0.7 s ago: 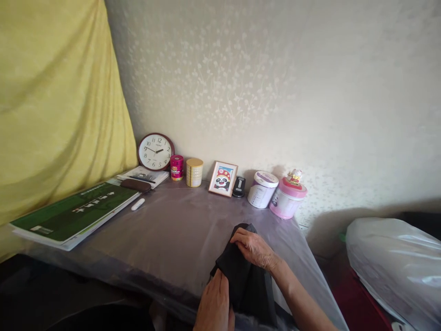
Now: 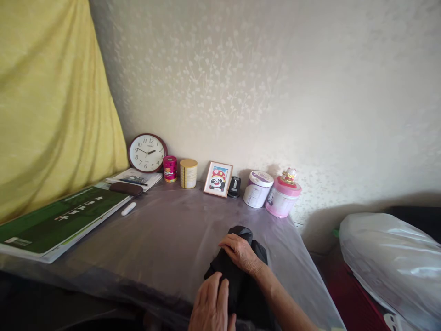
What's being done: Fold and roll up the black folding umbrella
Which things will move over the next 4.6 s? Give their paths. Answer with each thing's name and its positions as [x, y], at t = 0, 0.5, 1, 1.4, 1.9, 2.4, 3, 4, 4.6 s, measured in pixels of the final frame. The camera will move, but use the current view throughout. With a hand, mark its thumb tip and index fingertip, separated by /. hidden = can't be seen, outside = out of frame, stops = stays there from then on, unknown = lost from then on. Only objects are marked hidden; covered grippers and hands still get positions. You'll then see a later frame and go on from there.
left hand: [220, 312]/[227, 278] [218, 293]/[233, 274] [214, 299]/[229, 272] [216, 320]/[225, 268] [218, 316]/[223, 267] [220, 321]/[224, 268] [219, 324]/[225, 271] [216, 314]/[225, 274] [215, 314]/[218, 278]
right hand: [223, 246]/[218, 247] [232, 262]/[224, 257] [242, 226]/[236, 225] [272, 246]/[268, 248] [264, 249]/[262, 254] [265, 247]/[268, 262] [241, 230]/[242, 231] [233, 238]/[232, 237] [237, 258]/[229, 245]

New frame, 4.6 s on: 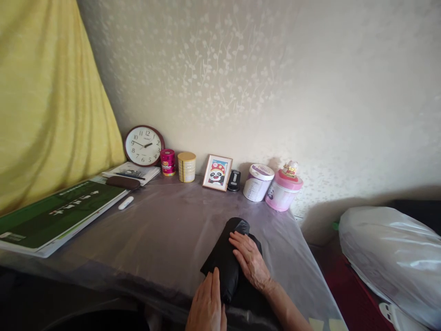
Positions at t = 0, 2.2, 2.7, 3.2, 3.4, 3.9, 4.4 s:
black folding umbrella: [234, 261] hidden [245, 265] stops

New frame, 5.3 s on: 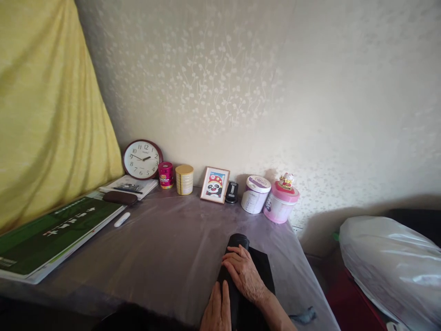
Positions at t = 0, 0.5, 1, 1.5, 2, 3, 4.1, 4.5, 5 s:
left hand: [224, 324]/[224, 285] outside/[223, 283] outside/[223, 283] outside/[224, 283] outside/[219, 284] outside/[216, 291] stops
right hand: [228, 263]/[221, 267] [243, 236]/[238, 234] [270, 271]/[267, 273] [243, 257]/[241, 254] [228, 257]/[229, 251] [229, 256]/[221, 260] [266, 267]/[263, 268] [258, 262]/[254, 261] [235, 251]/[235, 244]

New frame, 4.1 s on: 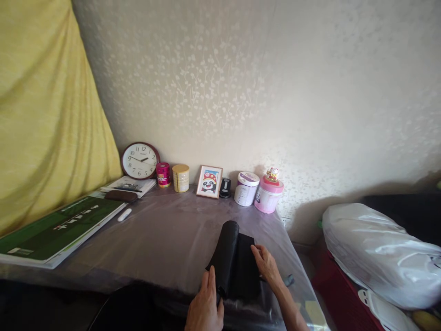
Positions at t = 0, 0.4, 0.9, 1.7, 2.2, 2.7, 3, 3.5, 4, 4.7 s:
right hand: [254, 247]/[252, 248] [247, 241]/[244, 243] [227, 234]/[228, 230] [219, 244]/[215, 245] [220, 242]/[214, 245] [233, 223]/[229, 222] [253, 239]/[247, 239] [244, 246]/[245, 240] [228, 239]/[231, 231] [219, 245]/[212, 240]

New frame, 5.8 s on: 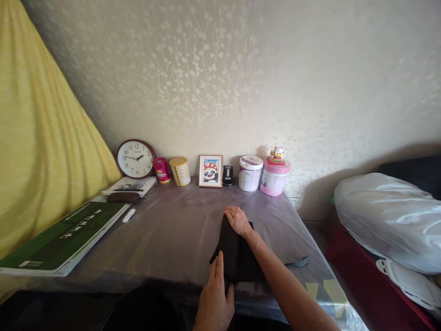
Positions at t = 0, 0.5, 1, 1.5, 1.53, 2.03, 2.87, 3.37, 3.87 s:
left hand: [226, 285]/[220, 253] [227, 284]/[221, 252] [227, 283]/[220, 252] [226, 279]/[217, 250] [225, 279]/[216, 250] [225, 281]/[212, 247] [224, 279]/[218, 251] stops
right hand: [226, 212]/[222, 214] [257, 222]/[252, 222] [247, 227]/[245, 226] [231, 227]/[230, 219] [230, 227]/[229, 220] [224, 242]/[218, 237] [221, 222]/[216, 222] [248, 213]/[245, 210] [245, 226]/[239, 220]

